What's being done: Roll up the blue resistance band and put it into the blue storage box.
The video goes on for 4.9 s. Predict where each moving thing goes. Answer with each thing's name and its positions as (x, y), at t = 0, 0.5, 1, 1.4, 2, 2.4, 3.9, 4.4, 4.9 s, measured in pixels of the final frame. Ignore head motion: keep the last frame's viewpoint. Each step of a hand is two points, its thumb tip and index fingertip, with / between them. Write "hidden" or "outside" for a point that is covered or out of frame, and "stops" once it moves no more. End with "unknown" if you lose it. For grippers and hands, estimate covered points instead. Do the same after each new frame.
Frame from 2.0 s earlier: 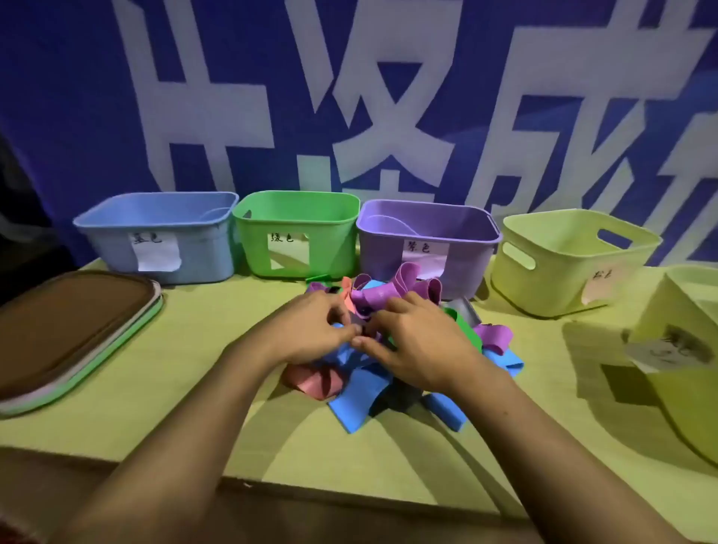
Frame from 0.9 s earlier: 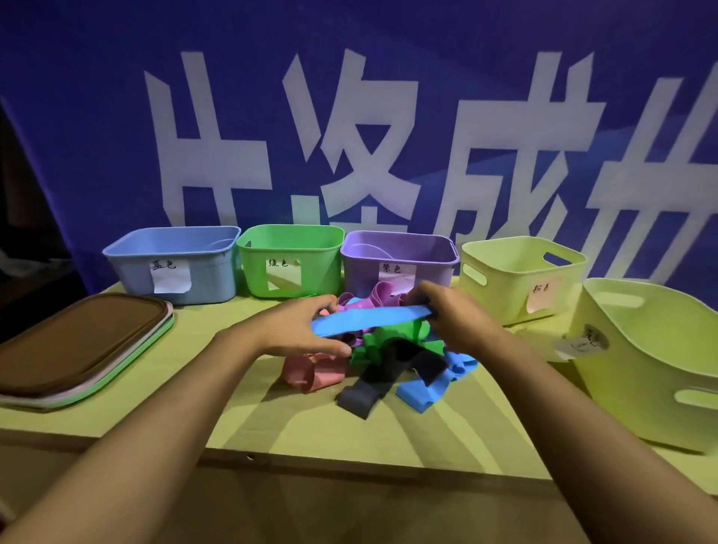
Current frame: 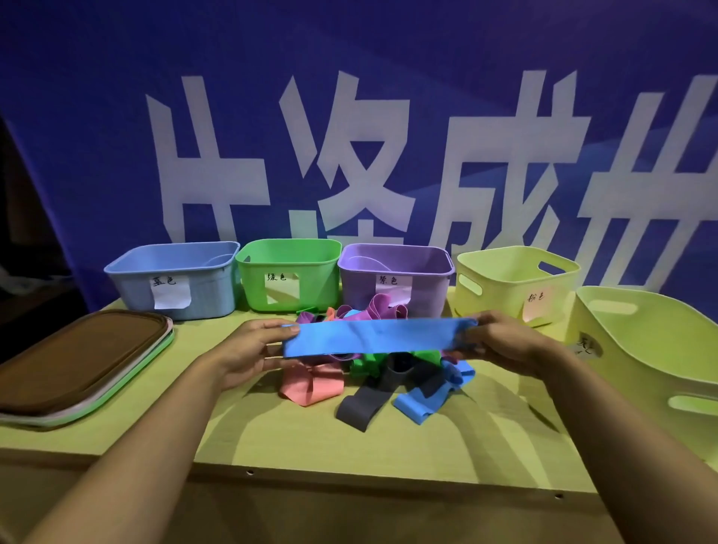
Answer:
blue resistance band: (378, 337) (400, 319) (396, 334) (387, 354) (386, 368) stops
left hand: (300, 333)/(303, 332) (339, 368)/(331, 375) (404, 417)/(389, 439) (383, 309)/(366, 327) (376, 282)/(380, 287) (376, 291)/(377, 285) (381, 299)/(377, 286) (377, 290)/(376, 291) (380, 300)/(377, 289)
right hand: (455, 343)/(444, 337) (472, 259)/(468, 259) (394, 236)/(396, 234) (384, 269)/(387, 261) (384, 288)/(381, 286) (386, 290)/(382, 288) (389, 290)/(386, 289) (385, 291)/(382, 289) (387, 293)/(385, 296)

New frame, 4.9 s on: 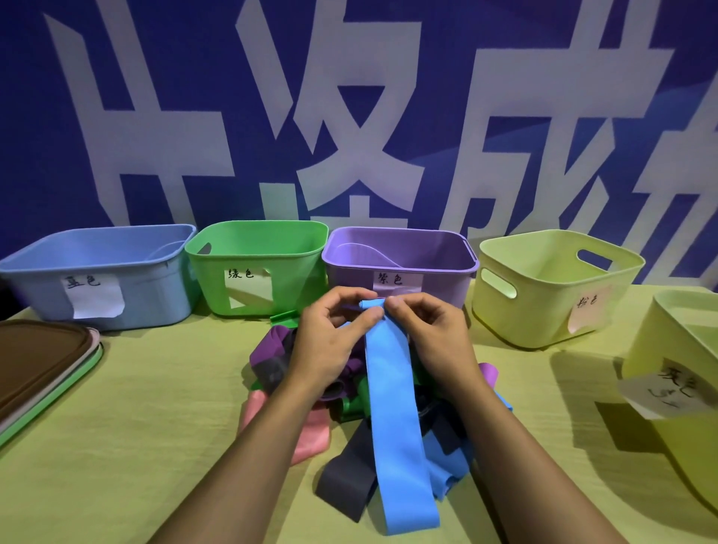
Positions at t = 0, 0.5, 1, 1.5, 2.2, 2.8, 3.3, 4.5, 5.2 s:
blue resistance band: (395, 413) (394, 407) (398, 401) (395, 392) (388, 386) (388, 370) (387, 366) (383, 340) (381, 332)
left hand: (380, 311)/(376, 297) (377, 297)/(378, 308) (385, 315)/(380, 304) (384, 323)/(383, 314) (375, 304)/(375, 307) (382, 311)/(374, 301) (377, 300)/(379, 307) (378, 307)/(378, 302) (373, 296)/(377, 304)

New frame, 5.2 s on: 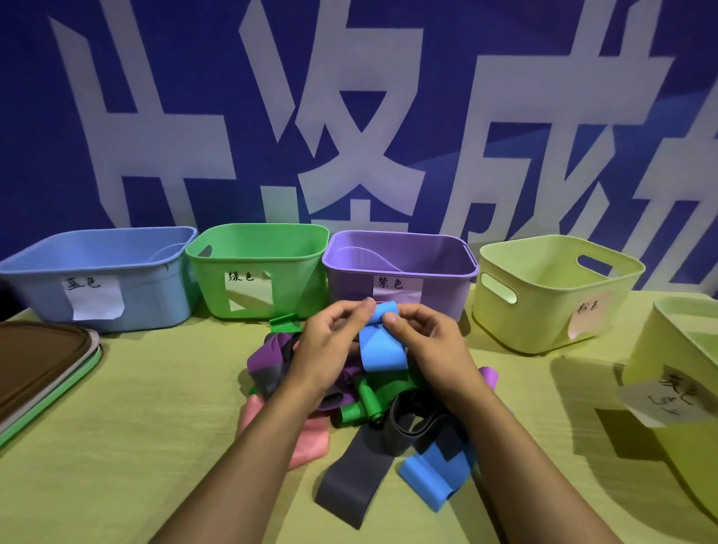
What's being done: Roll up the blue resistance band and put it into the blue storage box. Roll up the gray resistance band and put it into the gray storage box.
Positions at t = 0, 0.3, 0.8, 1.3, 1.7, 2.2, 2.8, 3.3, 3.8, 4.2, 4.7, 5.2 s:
blue resistance band: (381, 337) (380, 336) (382, 329) (384, 321) (381, 318) (377, 314) (364, 294) (184, 234) (172, 250) hidden hidden hidden
gray resistance band: (278, 379) (278, 379) (278, 379) (278, 379) (278, 379) (278, 379) (278, 379) (278, 379) (278, 379) (278, 379) (298, 390) (275, 348)
left hand: (373, 300)/(377, 308) (376, 306)/(377, 313) (383, 329)/(378, 308) (372, 305)/(384, 323) (372, 304)/(376, 318) (374, 321)/(376, 315) (361, 301)/(358, 290) (194, 235)/(170, 225) (171, 248)/(161, 253) (194, 229)/(187, 231) (311, 412)/(314, 374) (306, 350)/(304, 315)
right hand: (385, 320)/(381, 317) (386, 320)/(377, 312) (395, 302)/(385, 323) (390, 313)/(383, 310) (383, 326)/(380, 305) (387, 318)/(386, 307) (375, 313)/(375, 292) (322, 352)/(328, 319) (325, 353)/(325, 330) (325, 354)/(326, 336) (312, 401)/(319, 369) (303, 377)/(320, 330)

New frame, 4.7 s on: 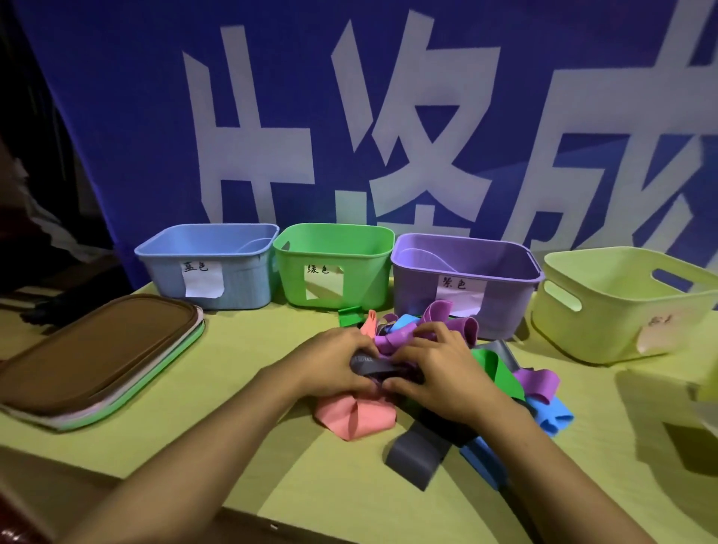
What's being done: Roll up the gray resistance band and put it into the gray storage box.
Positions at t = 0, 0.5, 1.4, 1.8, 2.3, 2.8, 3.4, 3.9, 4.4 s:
gray resistance band: (377, 366) (368, 325) (407, 278) (448, 324) (437, 346) (456, 391) (488, 384) (465, 399) (453, 397)
left hand: (380, 390)/(381, 358) (383, 334)/(381, 304) (410, 274)/(422, 270) (429, 338)/(432, 334) (456, 402)/(458, 383) (454, 454)/(462, 450) (464, 467)/(458, 427) (480, 419)/(430, 358) (442, 284)/(449, 286)
right hand: (383, 380)/(386, 355) (380, 356)/(392, 319) (460, 236)/(460, 208) (492, 127)/(486, 114) (475, 180)/(474, 174) (466, 233)/(468, 227) (480, 235)/(477, 231) (467, 267)/(470, 260) (453, 294)/(458, 285)

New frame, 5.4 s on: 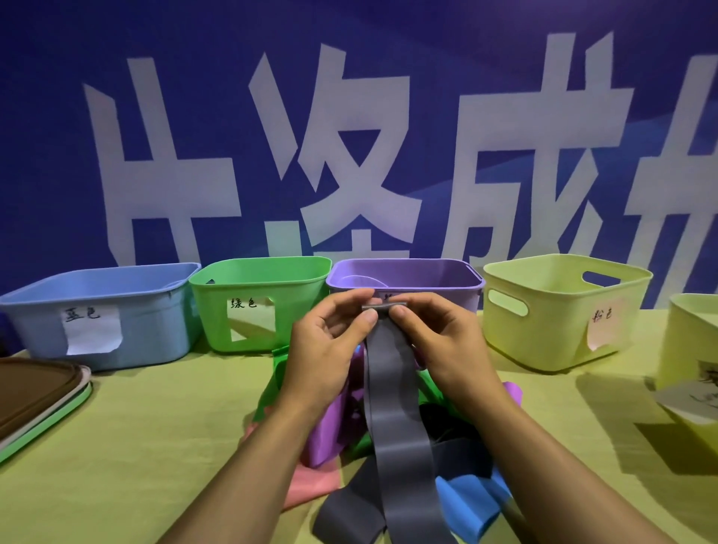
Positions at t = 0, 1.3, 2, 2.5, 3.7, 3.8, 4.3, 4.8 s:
gray resistance band: (398, 424) (402, 414) (398, 418) (408, 423) (396, 414) (396, 413) (404, 399) (396, 388)
left hand: (371, 316)/(371, 294) (396, 332)/(386, 315) (379, 312)/(379, 304) (394, 332)/(391, 311) (374, 304)/(375, 316) (373, 309)/(373, 313) (386, 334)/(379, 312) (373, 300)/(391, 324)
right hand: (397, 309)/(390, 301) (403, 302)/(393, 312) (390, 320)/(386, 300) (411, 290)/(408, 348) (381, 325)/(383, 341) (384, 325)/(384, 340) (399, 307)/(388, 315) (394, 320)/(384, 304)

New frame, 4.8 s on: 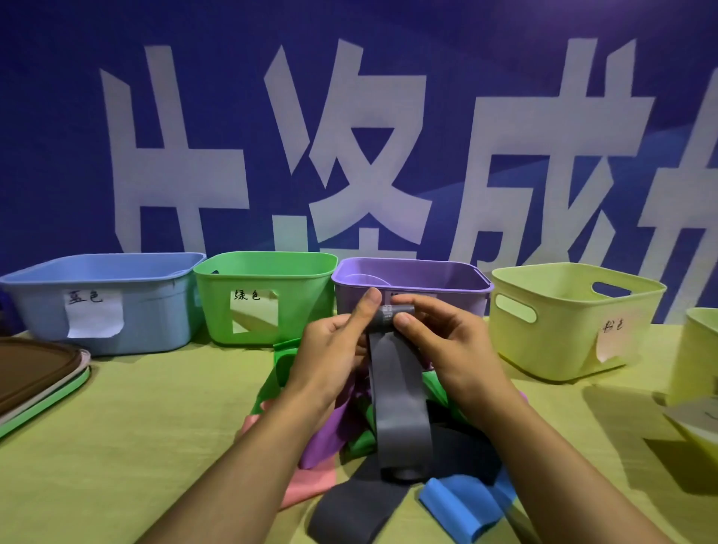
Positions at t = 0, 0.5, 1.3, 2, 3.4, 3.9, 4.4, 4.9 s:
gray resistance band: (399, 388) (399, 378) (407, 354) (380, 340) (387, 322) (388, 307) (387, 310) (382, 308)
left hand: (380, 297)/(397, 323) (398, 317)/(398, 316) (417, 345)/(401, 316) (381, 290)/(394, 323) (401, 337)/(392, 308) (393, 325)/(400, 316) (384, 317)/(391, 311) (389, 317)/(392, 305)
right hand: (400, 319)/(391, 301) (407, 297)/(391, 311) (413, 298)/(397, 314) (389, 332)/(377, 304) (404, 302)/(386, 323) (408, 301)/(386, 313) (387, 323)/(379, 307) (398, 314)/(380, 312)

